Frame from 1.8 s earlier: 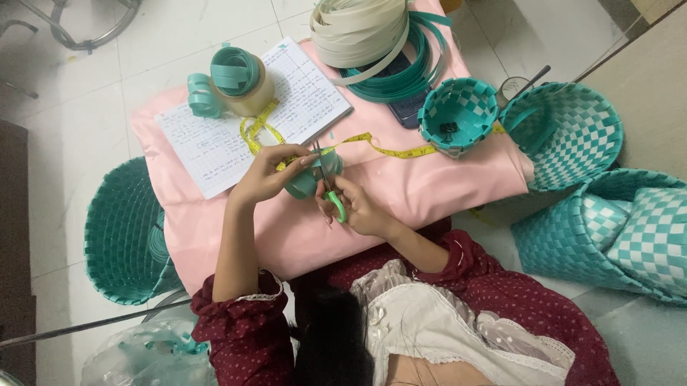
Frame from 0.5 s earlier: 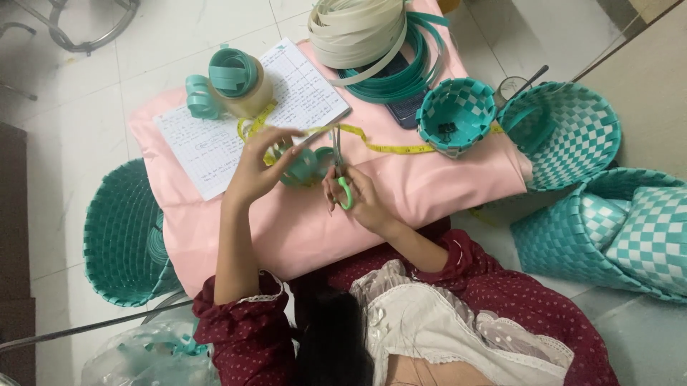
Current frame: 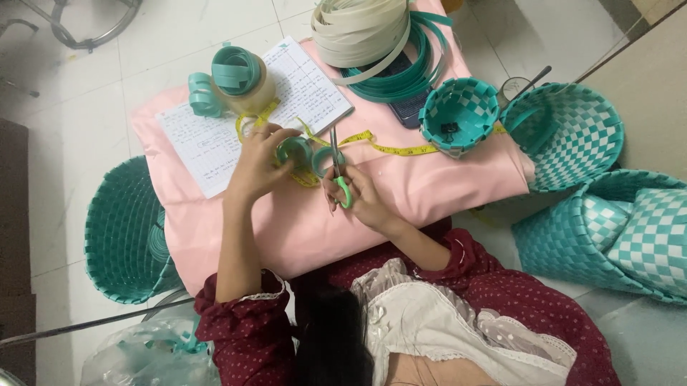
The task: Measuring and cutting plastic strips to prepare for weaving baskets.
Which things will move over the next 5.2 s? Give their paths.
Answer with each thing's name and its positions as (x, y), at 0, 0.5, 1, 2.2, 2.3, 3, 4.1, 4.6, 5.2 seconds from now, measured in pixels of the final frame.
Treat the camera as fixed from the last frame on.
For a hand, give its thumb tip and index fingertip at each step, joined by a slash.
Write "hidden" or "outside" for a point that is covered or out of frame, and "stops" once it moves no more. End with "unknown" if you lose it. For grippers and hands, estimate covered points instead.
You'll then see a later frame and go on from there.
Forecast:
green-handled scissors: (338, 174) (335, 174) (332, 175) (323, 136) (312, 102) (322, 93) hidden (315, 98) (315, 98)
yellow measuring tape: (317, 139) (317, 139) (317, 139) (317, 139) (317, 139) (317, 139) (317, 139) (317, 139) (272, 145)
coiled light teal plastic strip: (293, 154) (187, 138) (215, 122) stops
coiled light teal plastic strip: (326, 162) (326, 162) (326, 162) (326, 162) (326, 162) (326, 162) (251, 115) (188, 118) (143, 134)
left hand: (290, 166)/(300, 135) (189, 143)/(165, 110) (207, 132)/(167, 103) (308, 149)/(298, 111) (309, 150)/(306, 127) (299, 145)/(302, 128) (197, 108)/(199, 91) (132, 126)/(113, 89) (98, 139)/(75, 102)
right hand: (329, 185)/(328, 176) (326, 186)/(325, 177) (322, 192)/(322, 180) (307, 159)/(316, 123) (311, 125)/(310, 90) (320, 115)/(323, 98) (298, 99)/(295, 89) (296, 107)/(307, 114) (272, 178)/(263, 124)

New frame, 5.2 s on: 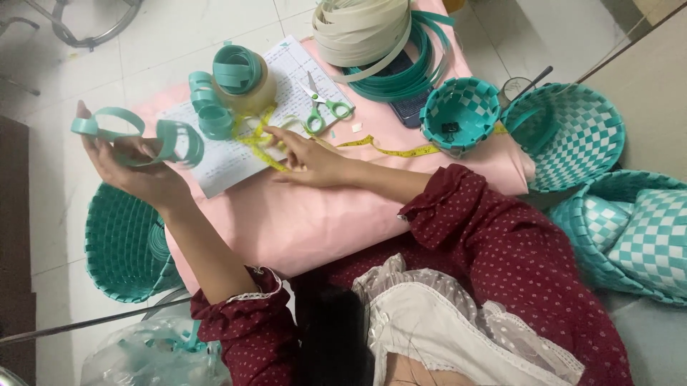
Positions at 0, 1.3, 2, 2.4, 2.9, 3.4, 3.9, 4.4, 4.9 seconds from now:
yellow measuring tape: (274, 148) (345, 159) (330, 163) (331, 162) (330, 164) (315, 164) (325, 163) (327, 162) (324, 169)
coiled light teal plastic strip: (145, 136) (209, 128) (250, 106) (269, 109) (285, 122) (268, 125) (282, 129) (297, 129) (309, 157)
left hand: (101, 140)/(78, 103) (164, 129)/(176, 97) (263, 126)/(224, 90) (286, 142)/(255, 99) (301, 149)/(276, 105) (174, 127)/(210, 136) (179, 122)/(183, 126) (253, 122)/(235, 120) (301, 140)/(285, 127)
right hand: (274, 179)/(265, 126) (305, 210)/(306, 201) (307, 128)/(278, 108) (334, 101)/(311, 102) (299, 116)/(295, 129) (298, 143)/(297, 141) (304, 134)/(309, 130) (317, 128)/(312, 117) (295, 142)/(279, 114)

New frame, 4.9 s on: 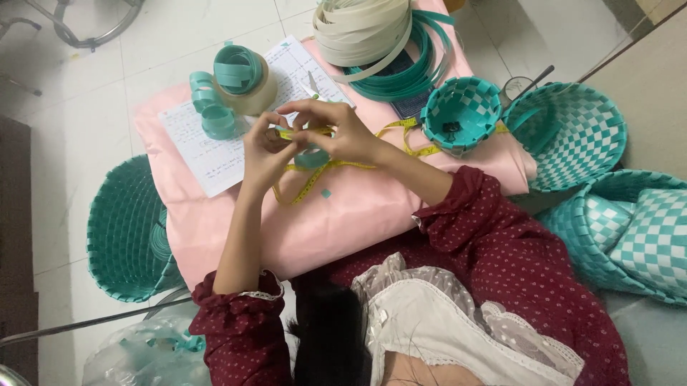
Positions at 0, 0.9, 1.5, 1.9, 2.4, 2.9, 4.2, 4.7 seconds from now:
yellow measuring tape: (326, 165) (326, 165) (316, 169) (315, 168) (311, 170) (318, 162) (316, 168) (316, 170)
coiled light teal plastic strip: (311, 153) (308, 147) (325, 152) (326, 150) (322, 154) (345, 140) (315, 122) (305, 118)
left hand: (303, 137)/(287, 124) (276, 120)/(285, 107) (266, 127)/(267, 123) (264, 120)/(260, 117) (252, 122)/(241, 114) (216, 116)/(204, 111) (270, 204)/(271, 181) (332, 380)/outside
right hand: (297, 138)/(281, 111) (294, 131)/(299, 81) (299, 128)/(293, 121) (298, 123)/(295, 119) (298, 135)/(292, 124) (308, 116)/(303, 109) (307, 127)/(300, 121) (306, 140)/(297, 132)

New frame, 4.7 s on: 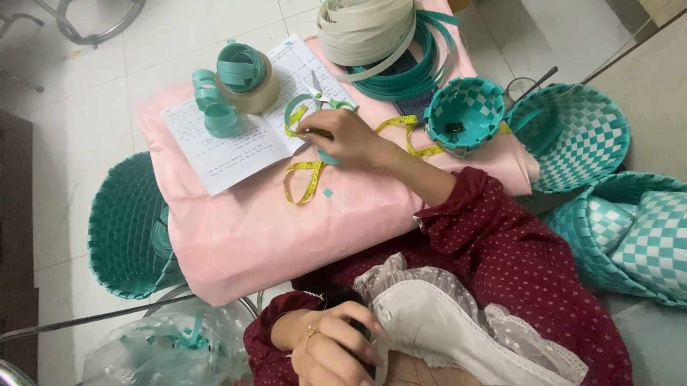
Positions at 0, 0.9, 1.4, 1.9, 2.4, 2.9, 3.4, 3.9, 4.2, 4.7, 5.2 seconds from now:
left hand: (332, 380)/outside outside outside (259, 249)/(309, 260) (256, 210)/(303, 158) (249, 213)/(266, 161) (249, 212)/(262, 162) (249, 212)/(263, 162) (247, 207)/(263, 159) (247, 198)/(266, 149) outside

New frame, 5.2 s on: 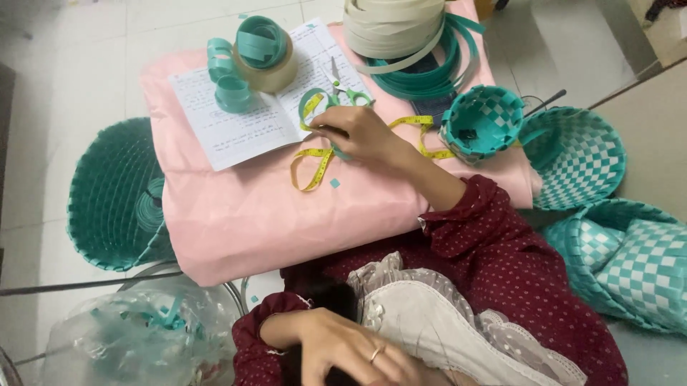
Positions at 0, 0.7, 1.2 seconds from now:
coiled light teal plastic strip: (313, 103) (301, 111) (302, 110)
left hand: outside (359, 377)/(420, 371) outside
right hand: (320, 131)/(311, 126) (307, 138)/(299, 134) (308, 138)/(300, 134)

